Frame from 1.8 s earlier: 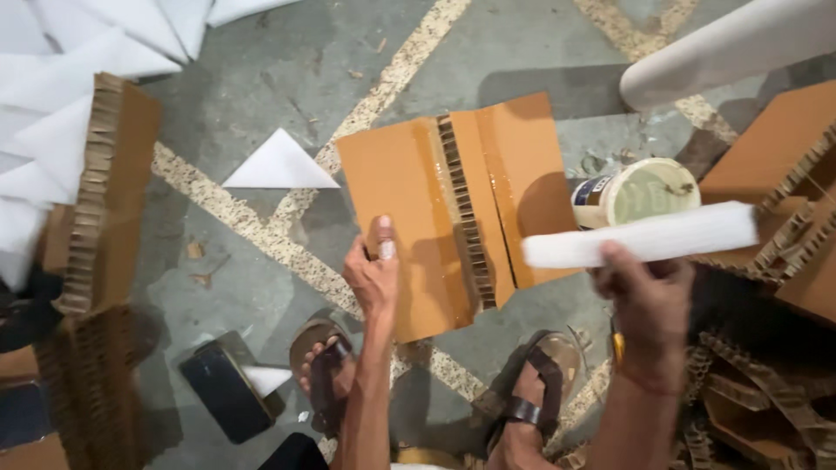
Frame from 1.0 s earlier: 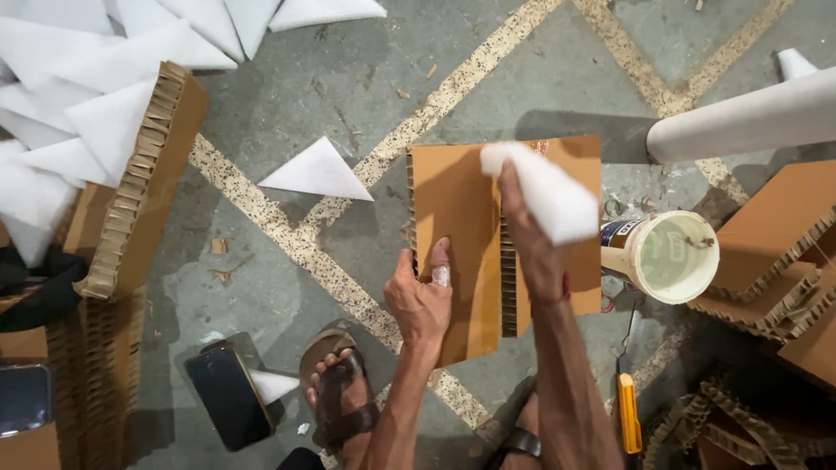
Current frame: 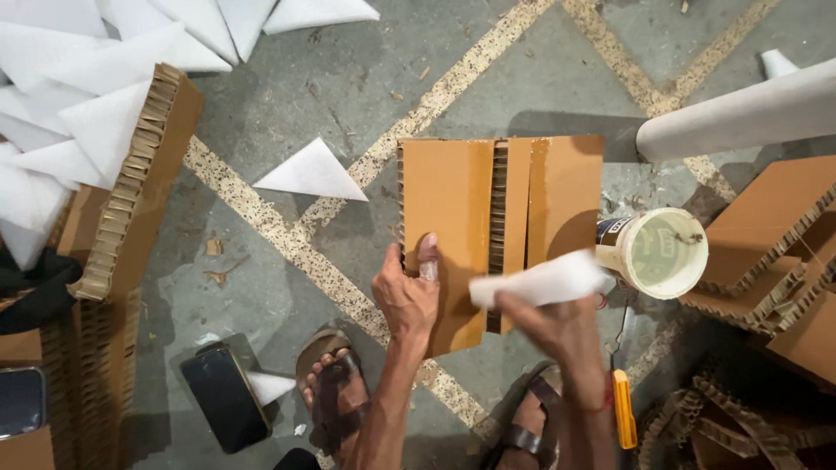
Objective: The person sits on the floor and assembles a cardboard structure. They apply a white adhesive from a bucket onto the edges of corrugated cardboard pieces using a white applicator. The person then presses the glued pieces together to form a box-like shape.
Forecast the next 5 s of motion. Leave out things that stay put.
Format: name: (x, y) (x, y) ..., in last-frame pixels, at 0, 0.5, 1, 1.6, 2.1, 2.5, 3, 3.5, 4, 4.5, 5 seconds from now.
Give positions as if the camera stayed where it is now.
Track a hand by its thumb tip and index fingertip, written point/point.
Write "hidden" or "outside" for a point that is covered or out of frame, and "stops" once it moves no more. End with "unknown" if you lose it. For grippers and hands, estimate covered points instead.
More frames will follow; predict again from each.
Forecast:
folded honeycomb cardboard piece: (502, 235) (497, 241) (493, 239) (496, 240) (485, 233) (484, 236) (480, 240) (495, 238) (496, 239) (490, 236) (482, 231)
white foam glue applicator: (543, 281) (545, 220) (529, 221) (531, 245) (541, 254) (526, 330) (526, 346) (706, 344) (665, 317) stops
left hand: (431, 240)/(412, 258) (430, 239)/(409, 258) (428, 237)/(412, 254) (433, 236)/(410, 249) (415, 237)/(396, 241) (417, 231)/(401, 248) (413, 230)/(396, 243) (439, 250)/(417, 250) (449, 253)/(421, 220) (458, 257)/(424, 214) (457, 259)/(424, 217)
right hand: (503, 282)/(521, 264) (500, 234)/(516, 222) (493, 233)/(500, 227) (485, 258)/(502, 249) (489, 280)/(510, 263) (491, 348)/(510, 326) (499, 363)/(511, 342) (713, 346)/(688, 331) (617, 317)/(601, 312) (542, 287)/(576, 275) (512, 273)/(545, 256)

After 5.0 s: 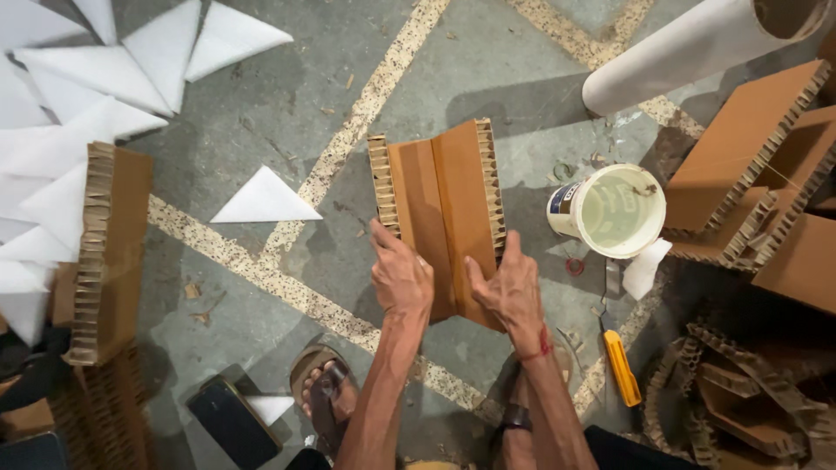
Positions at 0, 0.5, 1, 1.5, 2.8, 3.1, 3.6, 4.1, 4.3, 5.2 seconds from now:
folded honeycomb cardboard piece: (434, 222) (423, 210) (423, 217) (422, 223) (416, 224) (417, 225) (418, 216) (417, 216) stops
left hand: (417, 254)/(372, 220) (413, 246)/(372, 219) (418, 251)/(373, 219) (415, 246)/(373, 218) (409, 239)/(367, 223) (408, 239)/(366, 224) (405, 236)/(363, 220) stops
right hand: (470, 259)/(502, 235) (452, 261)/(475, 205) (449, 260)/(472, 206) (446, 261)/(470, 208) (441, 264)/(465, 211) (442, 263)/(464, 210) (434, 262)/(457, 206) (435, 260)/(458, 205) (432, 260)/(457, 206) (427, 259)/(449, 202)

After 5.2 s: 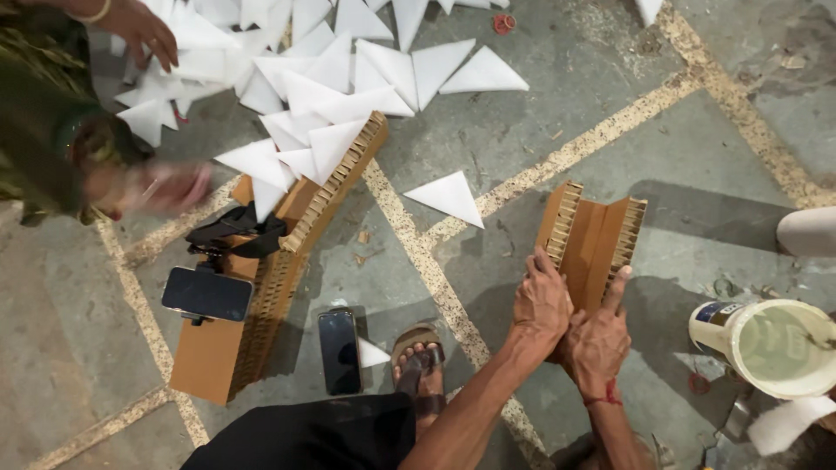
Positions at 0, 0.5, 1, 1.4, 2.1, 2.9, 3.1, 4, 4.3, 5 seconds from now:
white foam triangle: (448, 198) (448, 198) (448, 198) (448, 198) (448, 198) (448, 198) (448, 198) (438, 124) (462, 140) (462, 140)
left hand: (563, 279)/(535, 248) (570, 278)/(540, 247) (569, 277)/(540, 248) (566, 275)/(538, 247) (569, 275)/(540, 247) (594, 283)/(536, 246) (601, 283)/(535, 245) (550, 198)/(508, 124) (621, 262)/(564, 198) (633, 273)/(572, 205)
right hand: (582, 310)/(634, 271) (590, 311)/(642, 273) (589, 310)/(641, 273) (586, 310)/(638, 271) (586, 310)/(638, 273) (577, 295)/(642, 271) (566, 305)/(642, 273) (553, 301)/(646, 274) (559, 306)/(644, 276) (568, 311)/(652, 278)

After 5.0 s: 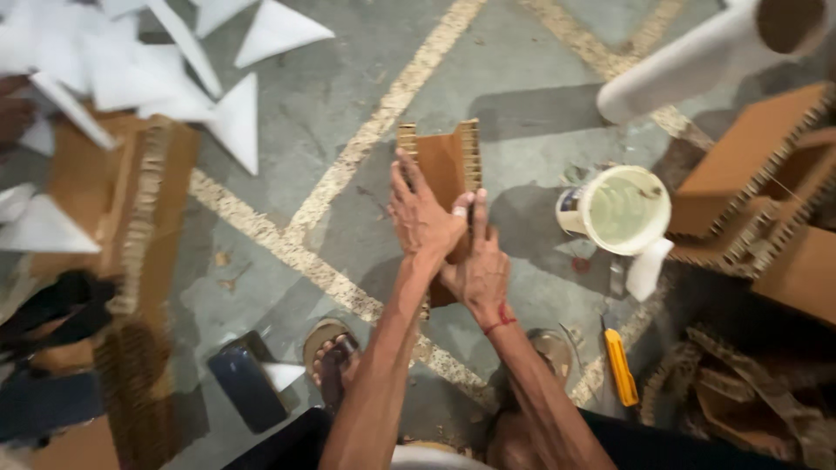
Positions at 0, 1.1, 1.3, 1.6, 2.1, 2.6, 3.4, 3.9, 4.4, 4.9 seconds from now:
folded honeycomb cardboard piece: (441, 209) (450, 227) (448, 219) (447, 208) (446, 209) (453, 214) stops
red rubber band: (580, 265) (580, 265) (580, 265) (580, 265) (580, 265) (580, 265) (595, 279) (589, 280) (589, 283) (581, 282)
right hand: (433, 253)/(487, 192) (598, 276)/(606, 276) (547, 260)/(550, 257) (536, 176)/(556, 163) (516, 189)/(515, 174) (599, 289)/(607, 289) (601, 286)/(597, 280) (587, 281)/(603, 275) (587, 283)/(604, 276) (586, 284)/(593, 278)

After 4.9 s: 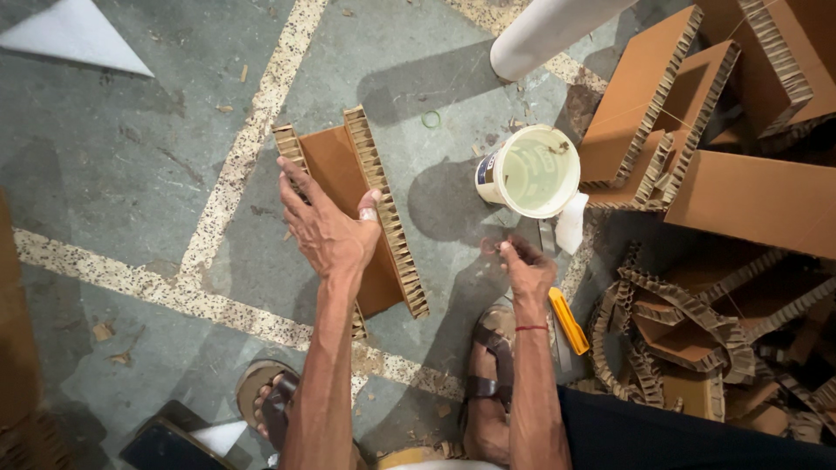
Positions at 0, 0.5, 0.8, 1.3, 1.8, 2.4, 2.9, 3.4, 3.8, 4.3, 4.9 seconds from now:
folded honeycomb cardboard piece: (353, 219) (352, 218) (353, 218) (351, 218) (349, 216) (350, 216) (349, 218) (348, 217) (349, 217) (348, 224) (379, 196)
red rubber band: (495, 247) (494, 241) (492, 233) (501, 258) (509, 239) (481, 236) (487, 232) (493, 239) (514, 257) (417, 183) hidden
left hand: (374, 195)/(275, 160) (376, 196)/(275, 161) (375, 196)/(274, 161) (376, 195)/(274, 161) (372, 195)/(271, 161) (373, 195)/(273, 161) (373, 196)/(271, 162) (373, 196)/(269, 162) (373, 195)/(272, 161) (368, 196)/(264, 166) (280, 263)/(309, 226)
right hand: (504, 244)/(509, 237) (503, 244)/(507, 234) (495, 250)/(507, 230) (484, 256)/(507, 224) (517, 242)/(516, 228) (490, 241)/(489, 235) (486, 233)/(492, 231) (485, 233)/(518, 221) (499, 239)/(520, 233) (405, 181)/(408, 171) (446, 211)/(442, 201)

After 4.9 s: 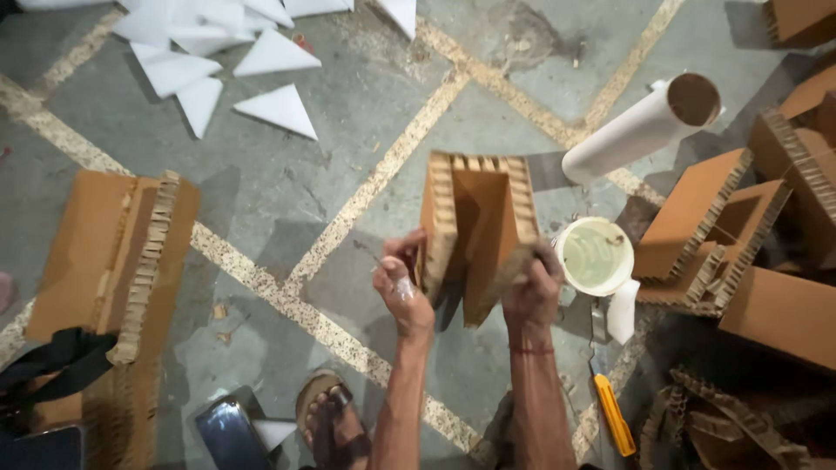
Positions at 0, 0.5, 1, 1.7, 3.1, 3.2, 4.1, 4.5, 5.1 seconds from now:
folded honeycomb cardboard piece: (477, 228) (487, 276) (479, 257) (477, 239) (477, 239) (477, 239) (483, 233) (490, 209) (452, 264)
red rubber band: hidden hidden hidden (541, 330) (471, 229) (472, 241) (463, 284) (462, 273) (455, 272)
left hand: (401, 254)/(421, 238) (434, 278)/(429, 278) (414, 269)/(420, 258) (547, 349)/(528, 310) (389, 290)/(412, 160) (395, 300)/(419, 173) (408, 285)/(422, 217) (424, 259)/(424, 219) (440, 276)/(406, 259)
right hand: (527, 254)/(525, 245) (552, 305)/(532, 288) (528, 300)/(514, 282) (560, 350)/(553, 338) (523, 316)/(535, 180) (522, 318)/(539, 189) (492, 308)/(500, 265) (487, 290)/(495, 251) (461, 288)/(477, 272)

